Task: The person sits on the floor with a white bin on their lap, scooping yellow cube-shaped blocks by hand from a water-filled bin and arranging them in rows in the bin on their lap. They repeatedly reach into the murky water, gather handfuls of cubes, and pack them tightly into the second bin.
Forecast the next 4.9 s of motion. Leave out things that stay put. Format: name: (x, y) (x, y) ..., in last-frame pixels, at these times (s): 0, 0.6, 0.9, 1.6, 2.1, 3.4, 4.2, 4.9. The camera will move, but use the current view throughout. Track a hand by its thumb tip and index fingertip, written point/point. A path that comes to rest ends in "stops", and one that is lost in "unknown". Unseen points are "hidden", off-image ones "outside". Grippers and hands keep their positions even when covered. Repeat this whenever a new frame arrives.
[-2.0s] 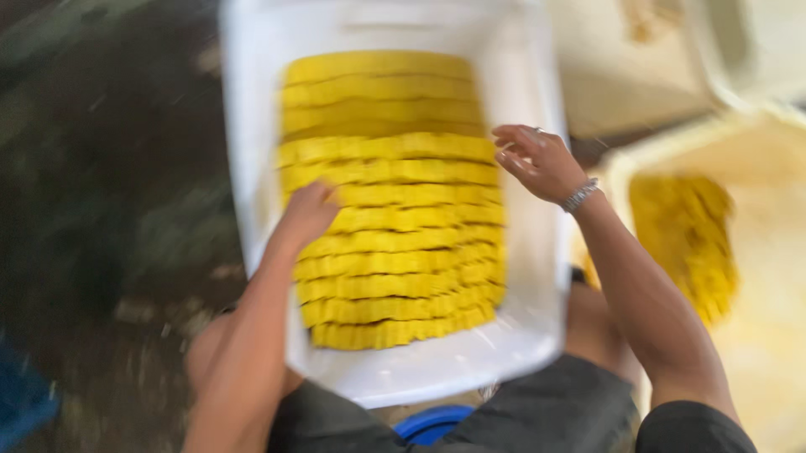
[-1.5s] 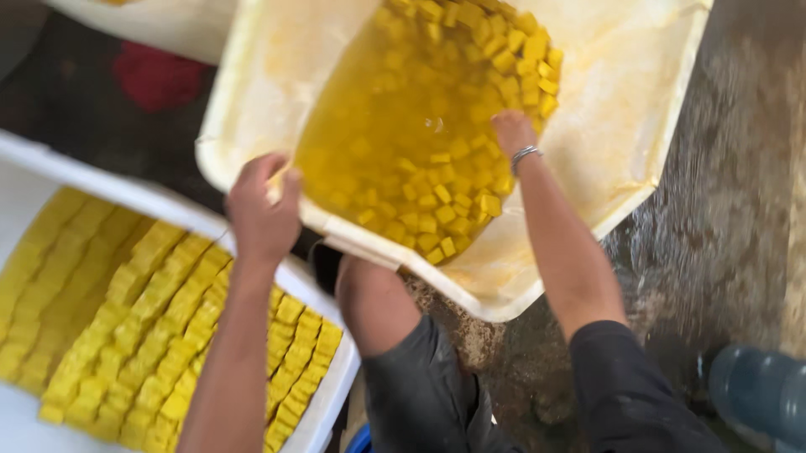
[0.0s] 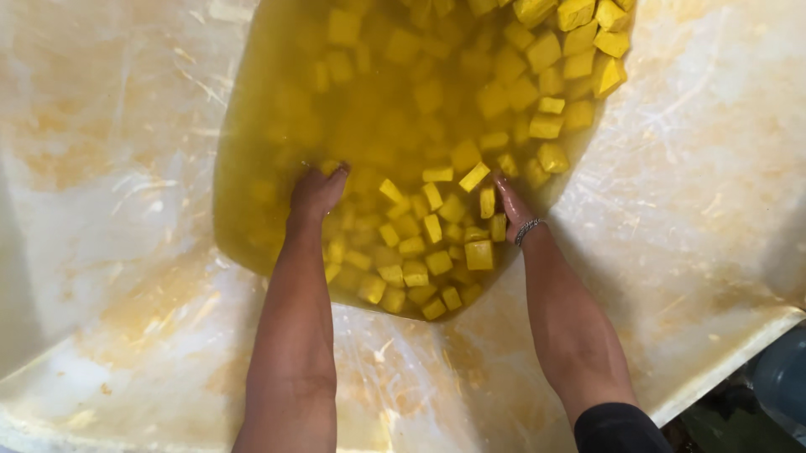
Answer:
handful of yellow cubes: hidden (405, 210) (404, 208) (406, 203) (399, 203) outside hidden hidden
left hand: (353, 149)/(332, 169) (358, 149)/(346, 158) (359, 146)/(350, 153) (391, 133)/(381, 145) (419, 150)/(388, 157) outside (245, 249)/(226, 230) (306, 197)/(275, 187)
right hand: (491, 157)/(478, 175) (469, 156)/(440, 171) (460, 156)/(432, 160) (452, 143)/(426, 142) (428, 136)/(396, 142) outside (465, 147)/(464, 149) (453, 218)/(440, 233)

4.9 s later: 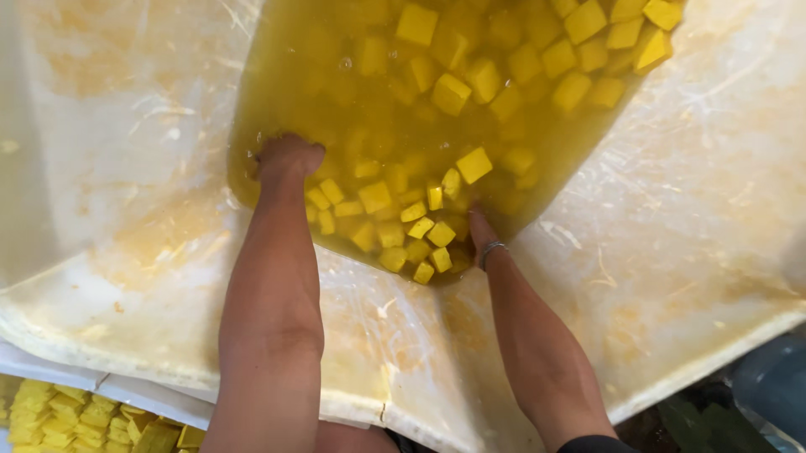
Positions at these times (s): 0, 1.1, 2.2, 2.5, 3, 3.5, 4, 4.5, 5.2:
handful of yellow cubes: hidden (377, 219) (363, 210) (362, 209) (374, 198) (392, 157) (324, 178) (96, 420) hidden
left hand: (327, 143)/(296, 129) (333, 150)/(316, 143) (354, 149)/(326, 144) (356, 149)/(333, 145) (374, 128)/(385, 161) (396, 106)/(390, 131) (229, 131)/(270, 118) outside/(36, 398) outside
right hand: (470, 184)/(454, 198) (455, 189)/(417, 191) unknown

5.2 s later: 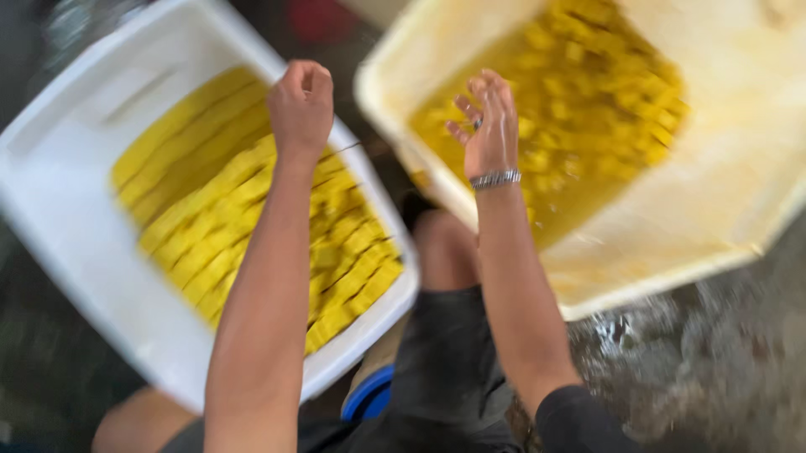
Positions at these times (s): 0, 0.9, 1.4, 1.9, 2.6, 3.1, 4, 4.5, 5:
handful of yellow cubes: hidden hidden hidden (477, 190) (441, 211) (430, 217) (429, 213) (456, 191) (435, 59)
left hand: (326, 72)/(323, 80) (456, 88)/(427, 111) (477, 101)/(451, 115) (496, 122)/(475, 133) (484, 156)/(465, 157) (464, 159)/(448, 156) (471, 162)/(445, 171) (510, 143)/(484, 154) outside/(435, 30)
right hand: (489, 91)/(480, 83) (579, 166)/(580, 184) (548, 147)/(539, 167) (527, 153)/(503, 159) (493, 171)/(468, 172) (479, 182)/(459, 192) (484, 172)/(456, 171) (506, 156)/(472, 150) (500, 29)/(448, 30)

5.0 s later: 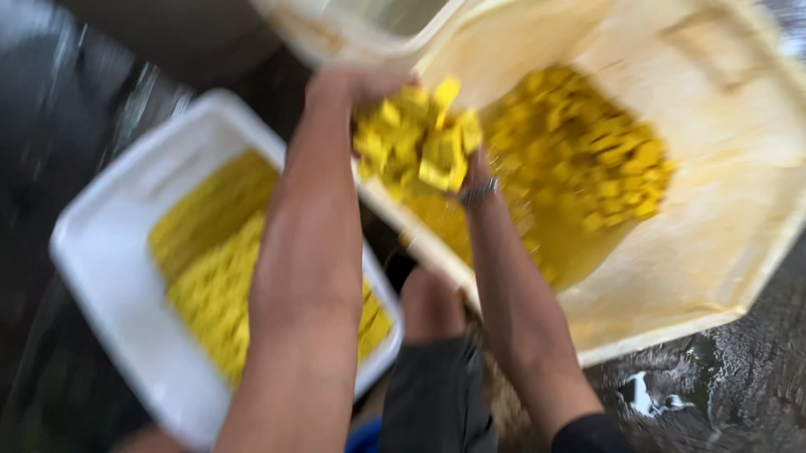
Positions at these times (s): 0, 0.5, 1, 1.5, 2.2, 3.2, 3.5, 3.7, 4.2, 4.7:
white plastic bin: (227, 271) (227, 271) (227, 271) (227, 271) (253, 274) (230, 280) (230, 280) (226, 279) (243, 274) (243, 274)
handful of yellow cubes: (413, 138) (297, 309) (309, 327) (309, 327) hidden hidden hidden hidden hidden hidden
small stack of yellow cubes: hidden hidden hidden hidden (256, 270) (274, 236) (267, 228) (244, 265) (241, 247) (260, 180)
few yellow cubes: hidden hidden hidden hidden hidden hidden hidden hidden (231, 304) (215, 274)
left hand: (421, 88)/(403, 120) (246, 289)/(266, 305) (224, 317)/(242, 324) (168, 354)/(130, 353) (178, 345)/(171, 346) (169, 349)/(172, 352) (172, 346)/(177, 350) (170, 345)/(171, 347) (251, 311)/(245, 294) (235, 274)/(227, 265)
right hand: (464, 114)/(421, 116) (280, 268)/(270, 296) (341, 212)/(348, 206) (322, 288)/(309, 283) (285, 282)/(287, 264) (287, 246)/(287, 219) (284, 238)/(284, 215) (271, 270)/(257, 248) (271, 262)/(255, 230) (284, 191)/(268, 164)

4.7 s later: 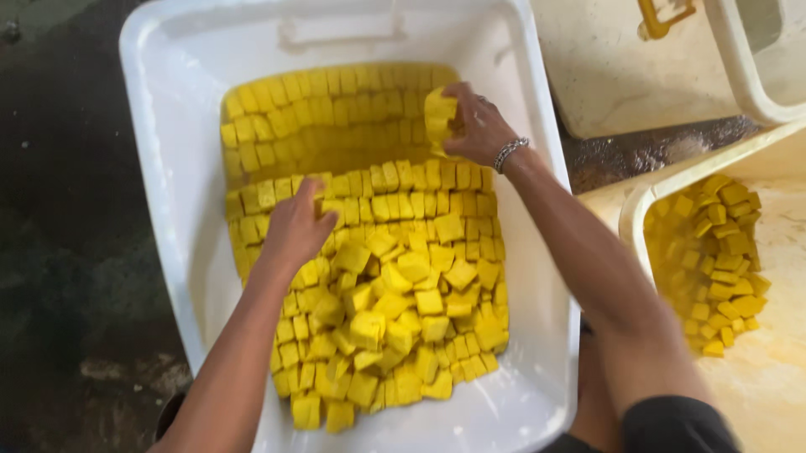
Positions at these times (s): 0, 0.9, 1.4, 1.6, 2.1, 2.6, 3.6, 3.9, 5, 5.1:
small stack of yellow cubes: (441, 121) (452, 158) (458, 155) stops
few yellow cubes: (317, 205) (422, 159) (427, 150) stops
small stack of yellow cubes: hidden hidden hidden hidden (468, 257) (454, 260) (412, 275) (428, 240) (412, 152) (414, 163)
few yellow cubes: hidden hidden hidden hidden (357, 290) (348, 301) (366, 261) (391, 246) (389, 159) (390, 169)
left hand: (336, 215)/(325, 194) (432, 161)/(427, 157) (418, 156)/(423, 143) (373, 208)/(376, 195) (360, 329)/(367, 296) (361, 316)/(336, 290) (338, 255)/(351, 233) (364, 239)/(384, 221) (382, 148)/(388, 135) (387, 158)/(389, 155)
right hand: (443, 144)/(444, 99) (446, 159)/(441, 155) (446, 161)/(436, 144) (443, 219)/(435, 204) (458, 246)/(473, 227) (454, 264)/(461, 237) (406, 280)/(439, 243) (412, 253)/(445, 221) (418, 149)/(396, 139) (416, 154)/(400, 154)

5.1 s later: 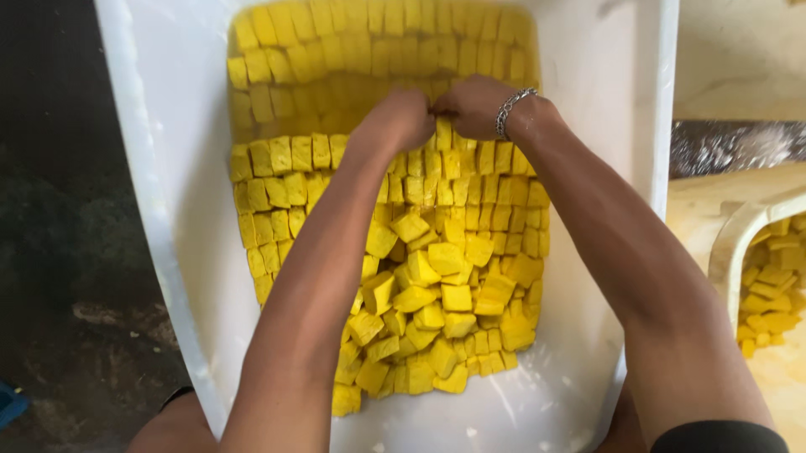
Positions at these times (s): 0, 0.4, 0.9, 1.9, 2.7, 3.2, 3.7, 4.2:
few yellow cubes: (426, 131) (419, 119) stops
small stack of yellow cubes: hidden hidden (462, 252) (461, 237) (437, 245) (449, 235) (467, 235) (491, 184)
few yellow cubes: hidden hidden (363, 252) (402, 263) (327, 251) (363, 269) (379, 266) (374, 259)
left hand: (425, 117)/(427, 113) (398, 122)/(403, 84) (380, 280)/(373, 263) (426, 301)/(419, 268) (338, 272)/(312, 231) (371, 282)/(350, 258) (393, 293)/(368, 256) (383, 268)/(371, 251)
right hand: (459, 116)/(439, 113) (457, 210)/(440, 193) (456, 265)/(470, 240) (459, 249)/(464, 226) (423, 254)/(448, 231) (427, 246)/(456, 224) (458, 248)/(488, 217) (468, 198)/(509, 166)

